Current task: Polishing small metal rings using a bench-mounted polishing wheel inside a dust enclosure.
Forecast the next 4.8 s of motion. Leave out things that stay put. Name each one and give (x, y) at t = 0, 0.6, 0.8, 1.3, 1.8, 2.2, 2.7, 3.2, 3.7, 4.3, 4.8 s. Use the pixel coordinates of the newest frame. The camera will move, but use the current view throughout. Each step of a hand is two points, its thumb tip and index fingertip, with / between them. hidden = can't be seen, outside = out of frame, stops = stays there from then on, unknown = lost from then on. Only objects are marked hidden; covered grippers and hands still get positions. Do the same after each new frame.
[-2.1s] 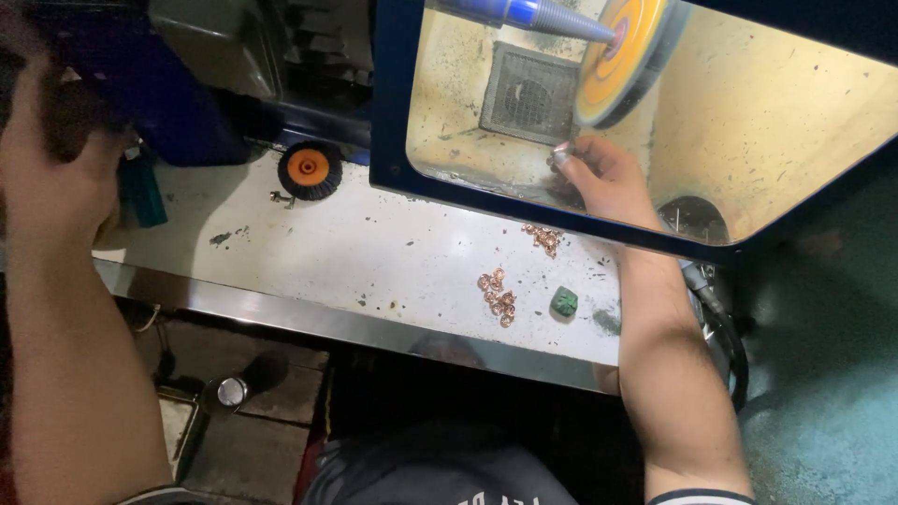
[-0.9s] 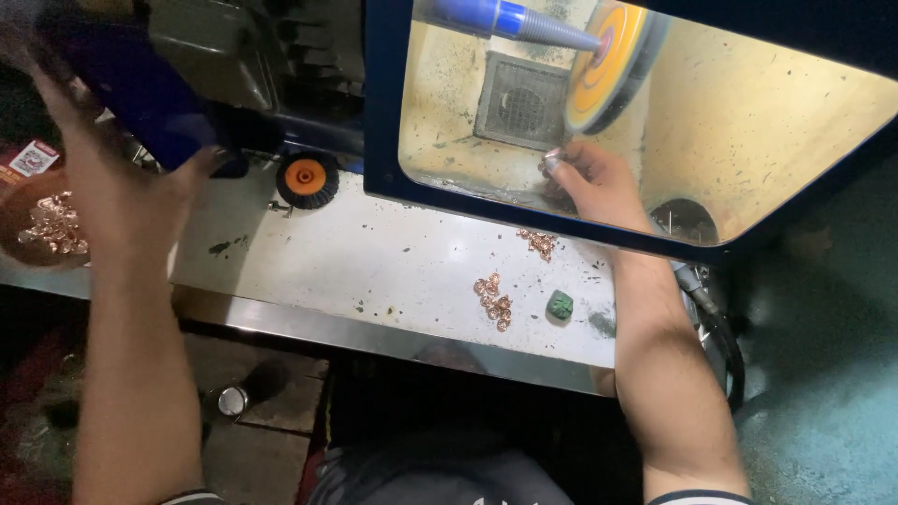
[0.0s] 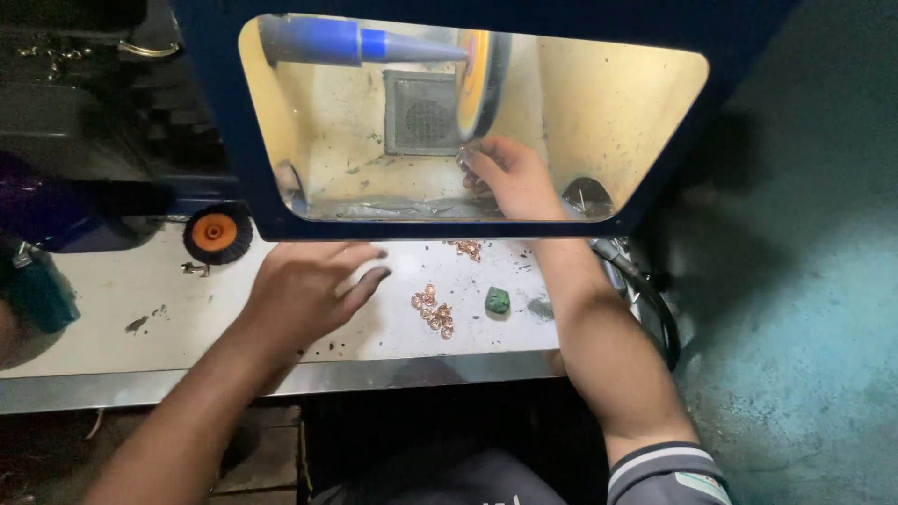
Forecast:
small copper ring: hidden hidden hidden hidden (428, 292) (450, 170) (459, 151) (458, 152) hidden hidden (435, 153)
green polishing compound block: (497, 300) (497, 300) (497, 300) (497, 300) (497, 300) (497, 300) (497, 300) (497, 300) (497, 300) (524, 206) (458, 148)
thin metal rod: hidden hidden hidden (452, 145) (460, 143) (456, 143) (451, 143) (448, 144) (437, 158) stops
left hand: (372, 263)/(372, 245) (457, 140)/(460, 130) (457, 142)/(459, 133) (444, 152)/(447, 147) (444, 153)/(445, 145) (447, 156)/(453, 159) (455, 161)/(453, 142) (447, 157)/(453, 148) (434, 159)/(438, 167) (424, 159)/(425, 168) (421, 157)/(424, 161)
right hand: (467, 156)/(459, 159) (475, 140)/(469, 146) (476, 144)/(471, 150) (460, 220)/(473, 214) (436, 286)/(425, 276) (450, 187)/(449, 169) (461, 157)/(467, 128) (458, 165)/(457, 160) (483, 203)/(483, 185) (507, 241)/(512, 220) (459, 133)/(482, 128)

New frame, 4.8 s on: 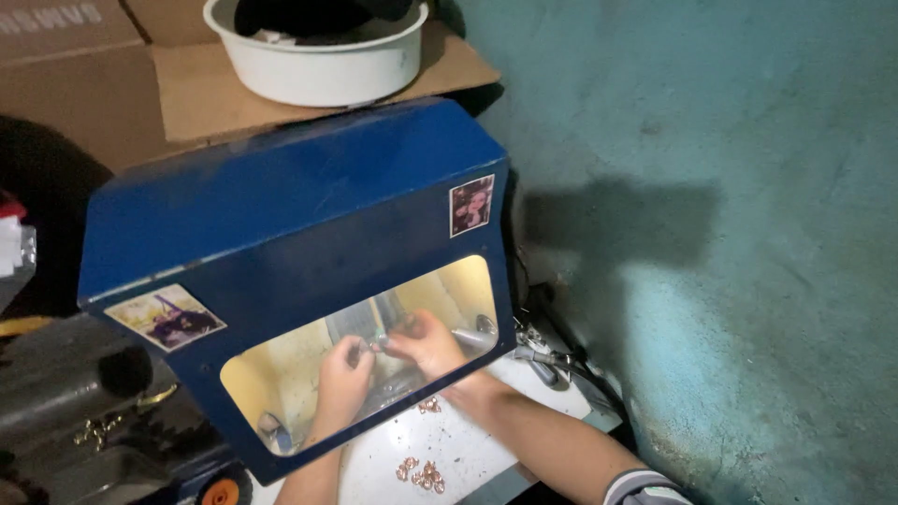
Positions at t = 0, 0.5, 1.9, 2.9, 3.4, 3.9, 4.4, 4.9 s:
green polishing compound block: (386, 341) (456, 403) (458, 419) stops
left hand: (367, 353)/(370, 355) (377, 354)/(379, 344) (378, 340)/(373, 338) (387, 342)/(384, 338) (387, 351)/(383, 344) (383, 343)/(382, 337) stops
right hand: (379, 337)/(397, 320) (451, 420)/(449, 399) (390, 339)/(382, 338) (400, 341)/(393, 338) (397, 348)/(398, 340) (392, 338)/(389, 339) (396, 340)/(390, 337) (388, 339)/(386, 340)

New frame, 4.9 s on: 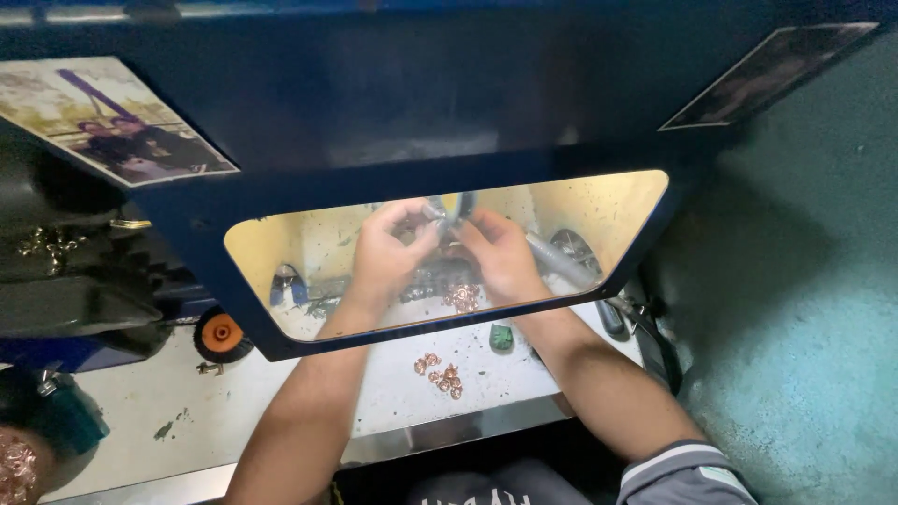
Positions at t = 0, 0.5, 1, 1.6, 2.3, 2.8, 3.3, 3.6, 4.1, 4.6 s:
left hand: (439, 228)/(439, 215) (448, 223)/(448, 215) (450, 222)/(454, 216) (450, 222)/(450, 213) (448, 212)/(449, 206) (448, 223)/(450, 212) (445, 235)/(446, 224) (436, 240)/(441, 235) (439, 231)/(444, 221) (441, 218)/(437, 211)
right hand: (449, 223)/(445, 222) (458, 234)/(461, 229) (453, 232)/(465, 231) (449, 240)/(458, 242) (453, 225)/(459, 234) (452, 231)/(458, 238) (442, 252)/(451, 245) (448, 245)/(452, 237) (457, 238)/(454, 233) (462, 226)/(461, 233)

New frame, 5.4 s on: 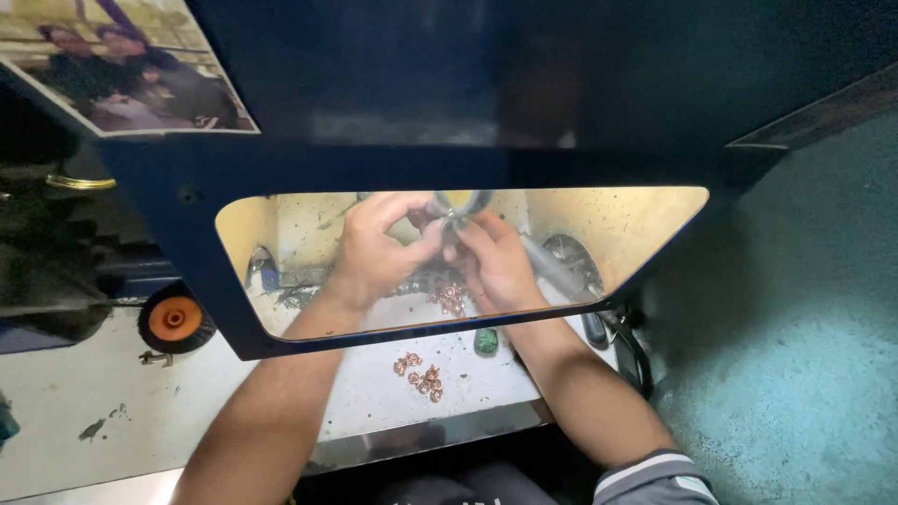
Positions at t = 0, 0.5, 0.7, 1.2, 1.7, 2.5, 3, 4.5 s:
left hand: (451, 222)/(444, 211) (449, 224)/(445, 210) (449, 233)/(448, 217) (434, 235)/(444, 225) (436, 222)/(443, 210) (446, 215)/(445, 203) stops
right hand: (453, 222)/(453, 222) (449, 221)/(447, 228) (444, 240)/(444, 234) (447, 244)/(444, 228) (449, 230)/(446, 228) (456, 219)/(467, 231) (453, 228)/(461, 232) (455, 215)/(454, 219)

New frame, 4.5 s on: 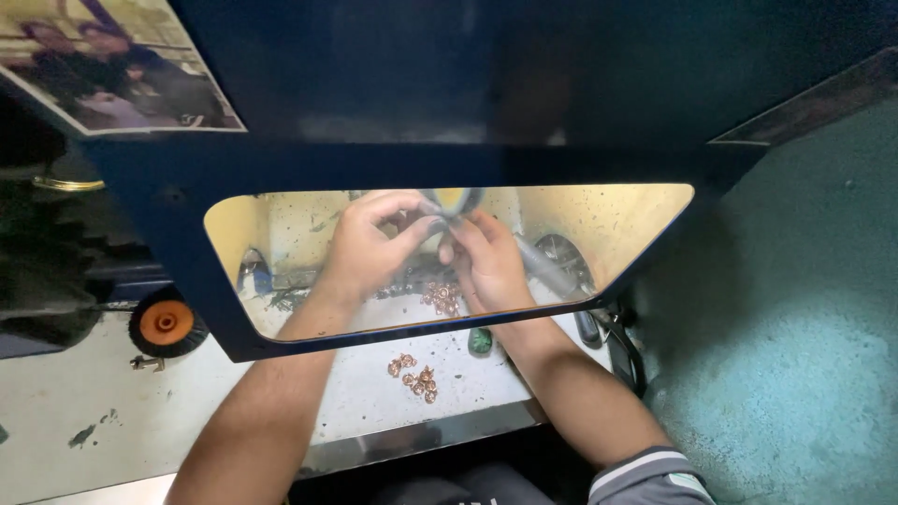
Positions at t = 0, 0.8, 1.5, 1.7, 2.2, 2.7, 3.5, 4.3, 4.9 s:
small copper ring: (446, 219) (449, 246) hidden hidden hidden hidden hidden hidden hidden
small copper ring: hidden hidden (395, 367) (395, 364) (399, 358) (415, 313) (488, 211) hidden hidden
left hand: (437, 221)/(438, 207) (417, 216)/(420, 210) (398, 199)/(410, 208) (400, 201)/(412, 209) (412, 206)/(417, 215) (425, 212)/(428, 212) (389, 201)/(384, 189) (412, 210)/(424, 206) (416, 200)/(428, 196)
right hand: (448, 218)/(448, 222) (446, 259)/(445, 250) (406, 367)/(397, 364) (407, 363)/(400, 357) (415, 360)/(406, 351) (425, 317)/(414, 301) (491, 220)/(495, 195) (493, 212)/(472, 194) (481, 213)/(468, 212)

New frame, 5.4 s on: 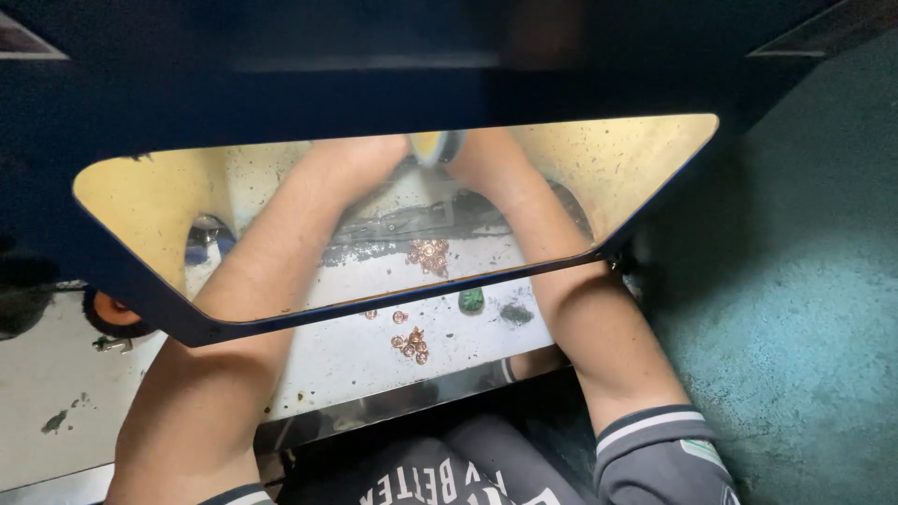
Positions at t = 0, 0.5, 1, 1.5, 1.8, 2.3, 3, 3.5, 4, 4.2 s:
small copper ring: hidden hidden hidden hidden hidden hidden (443, 179) (455, 182) (420, 166) (425, 162)
left hand: (393, 145)/(408, 141) (398, 148)/(413, 144) (410, 151)/(426, 150) (392, 171)/(409, 168) (384, 186)/(396, 185) (336, 167)/(341, 171) (350, 280)/(375, 279) (347, 286)/(378, 279) (403, 171)/(407, 150) (408, 163)/(416, 139)
right hand: (448, 135)/(445, 145) (444, 130)/(439, 139) (440, 119)/(435, 127) (424, 111)/(419, 119) (430, 130)/(425, 138) (462, 141)/(436, 137) (471, 188)/(439, 177) (474, 185)/(454, 172) (424, 161)/(430, 128) (426, 164)/(432, 123)

